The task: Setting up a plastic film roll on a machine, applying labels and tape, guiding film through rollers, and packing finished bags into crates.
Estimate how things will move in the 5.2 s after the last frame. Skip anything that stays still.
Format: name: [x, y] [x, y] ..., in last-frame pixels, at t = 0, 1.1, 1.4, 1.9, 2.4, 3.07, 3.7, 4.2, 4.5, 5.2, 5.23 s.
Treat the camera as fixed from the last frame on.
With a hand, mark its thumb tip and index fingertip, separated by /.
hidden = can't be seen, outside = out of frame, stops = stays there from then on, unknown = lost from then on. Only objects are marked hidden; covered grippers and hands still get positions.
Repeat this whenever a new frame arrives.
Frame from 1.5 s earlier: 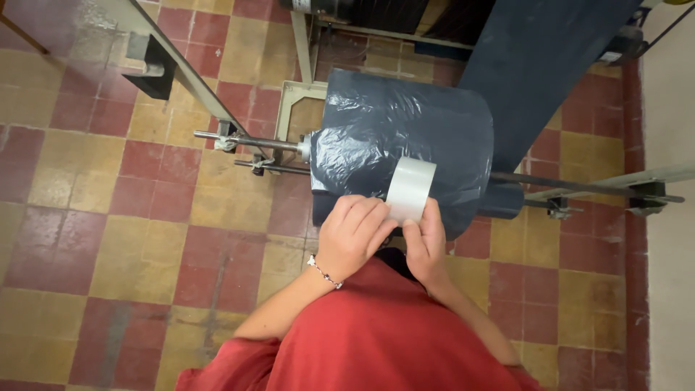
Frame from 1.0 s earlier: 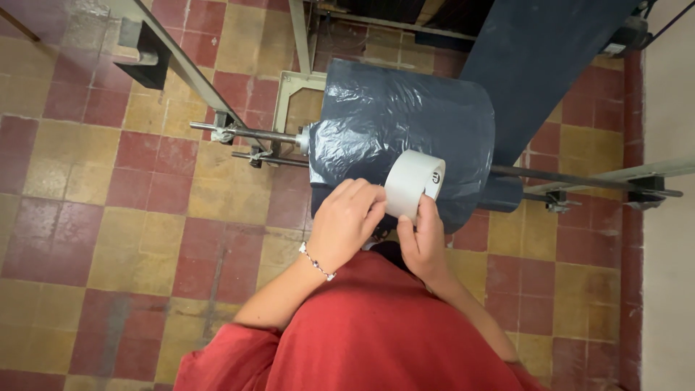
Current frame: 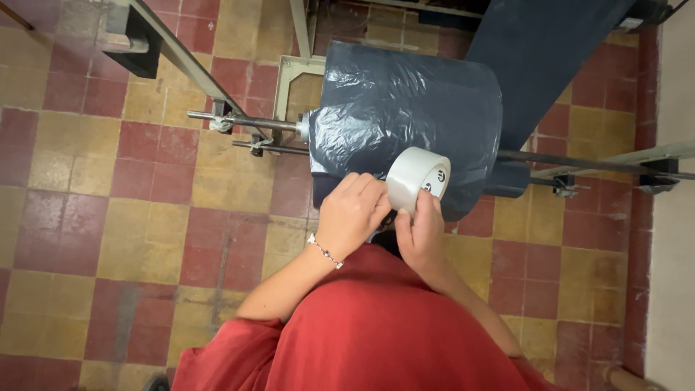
roll of clear tape: [418, 180] [422, 167] [427, 164] [431, 165] [432, 165] [435, 164] [435, 159] [421, 174] [418, 175] stops
left hand: [382, 189]/[379, 196] [387, 180]/[382, 178] [392, 174]/[383, 173] [397, 179]/[397, 168] [394, 181]/[391, 177] [398, 173]/[385, 175] [394, 173]/[392, 168] [388, 184]/[382, 188] [380, 185]/[376, 189] stops
right hand: [405, 210]/[411, 193] [406, 198]/[414, 179] [408, 195]/[418, 177] [414, 195]/[424, 174] [410, 196]/[421, 177] [409, 195]/[420, 182] [410, 191]/[422, 175] [395, 202]/[410, 187] stops

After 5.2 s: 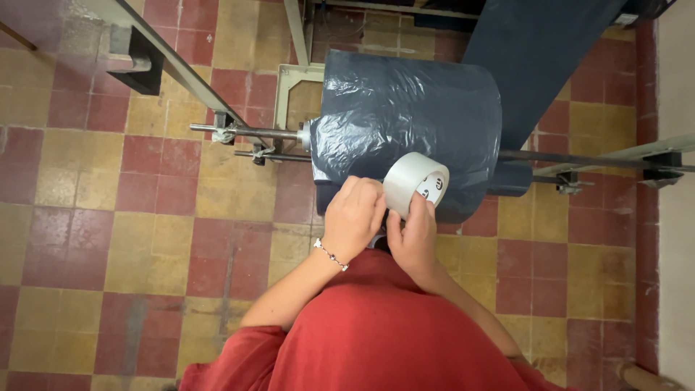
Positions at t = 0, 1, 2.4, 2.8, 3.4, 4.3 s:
roll of clear tape: [416, 186] [394, 190] [381, 194] [389, 198] [409, 203] [571, 129]
left hand: [381, 192]/[378, 198] [373, 200]/[370, 200] [367, 194]/[362, 197] [373, 188]/[368, 192] [389, 178]/[387, 182] [225, 87]/[222, 93]
right hand: [394, 212]/[407, 193] [389, 215]/[405, 198] [378, 221]/[389, 211] [380, 219]/[393, 215] [400, 235]/[414, 212] [571, 136]/[551, 113]

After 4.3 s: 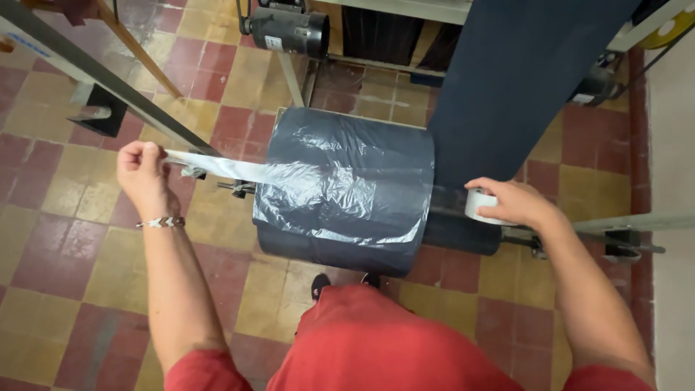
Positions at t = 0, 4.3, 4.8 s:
roll of clear tape: [484, 205] [100, 120] [100, 131]
right hand: [481, 212]/[469, 187] [94, 160]/[56, 140] [156, 260]/[178, 216]

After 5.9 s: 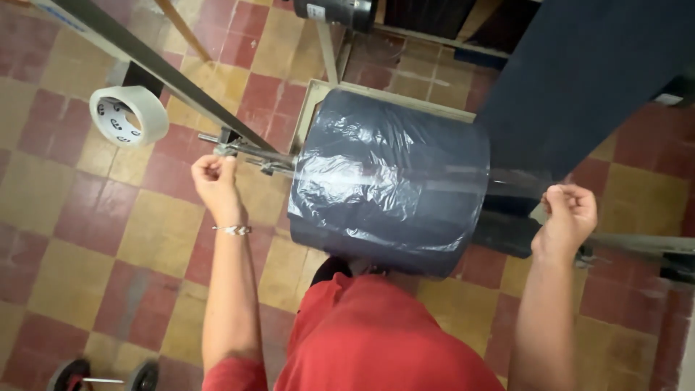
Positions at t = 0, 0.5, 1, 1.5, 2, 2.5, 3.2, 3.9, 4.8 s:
strip of clear tape: [386, 174] [395, 180] [392, 185] [386, 185] [396, 160] outside outside outside outside
large roll of black plastic film: [389, 182] [389, 182] [389, 182] [389, 182] [386, 190] [384, 217] [395, 162] [409, 140] [408, 140]
left hand: [230, 160]/[215, 160] [262, 162]/[247, 164] [259, 169]/[247, 168] [253, 169]/[247, 171] [224, 139]/[213, 143] outside outside outside outside
right hand: [552, 190]/[563, 192] [542, 187]/[552, 188] [530, 191]/[536, 190] [525, 195]/[533, 193] [592, 183]/[602, 188] outside outside outside outside

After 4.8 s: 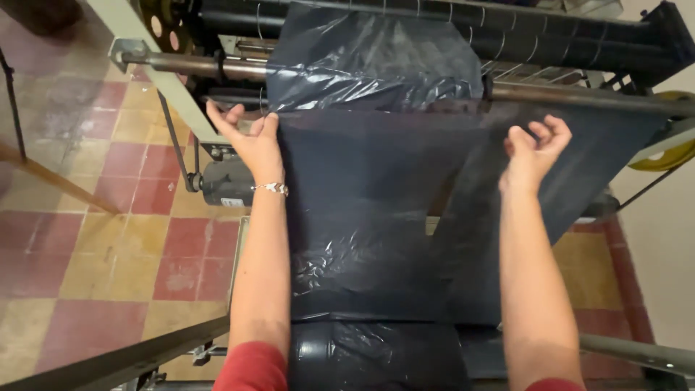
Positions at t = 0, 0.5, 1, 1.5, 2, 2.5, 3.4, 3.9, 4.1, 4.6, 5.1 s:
strip of clear tape: [386, 119] [369, 116] [368, 124] [370, 116] [363, 119] [360, 116] [367, 118] [374, 116] [377, 118] [380, 120] [380, 102]
left hand: [272, 115]/[211, 104] [266, 117]/[201, 107] [267, 115]/[201, 105] [266, 116]/[203, 107] [263, 115]/[197, 106] [264, 111]/[220, 113] [229, 114]/[192, 115] [260, 106]/[260, 108] [270, 103]/[274, 104] [292, 107]/[292, 110] [314, 124]/[323, 124]
right hand: [517, 132]/[549, 121] [464, 119]/[502, 118] [464, 129]/[489, 128] [478, 133]/[474, 150] [455, 140]/[460, 127] [454, 123]/[445, 129] [472, 132]/[459, 132] [474, 131]/[462, 132] [473, 130]/[461, 132] [482, 131]/[462, 130] [483, 93]/[442, 90]

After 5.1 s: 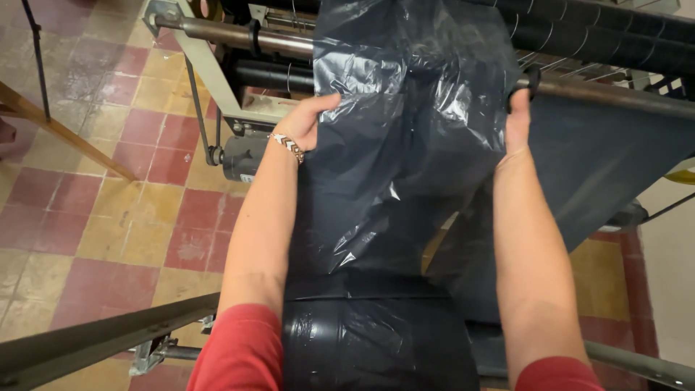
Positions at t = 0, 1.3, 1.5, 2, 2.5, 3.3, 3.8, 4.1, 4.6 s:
large roll of black plastic film: [378, 344] [378, 344] [381, 338] [390, 332] stops
left hand: [341, 103]/[350, 104] [380, 92]/[382, 100] [381, 99]/[386, 95] [403, 84]/[398, 111] [341, 83]/[353, 99] [376, 101]/[381, 82] [409, 89]/[410, 106] [410, 80]/[411, 105] [408, 79]/[409, 106]
right hand: [520, 83]/[477, 78] [424, 119]/[429, 104] [407, 111]/[414, 100] [406, 79]/[404, 101] [471, 89]/[455, 105] [428, 111]/[430, 91] [411, 80]/[408, 83] [412, 72]/[405, 87] [412, 73]/[403, 91]

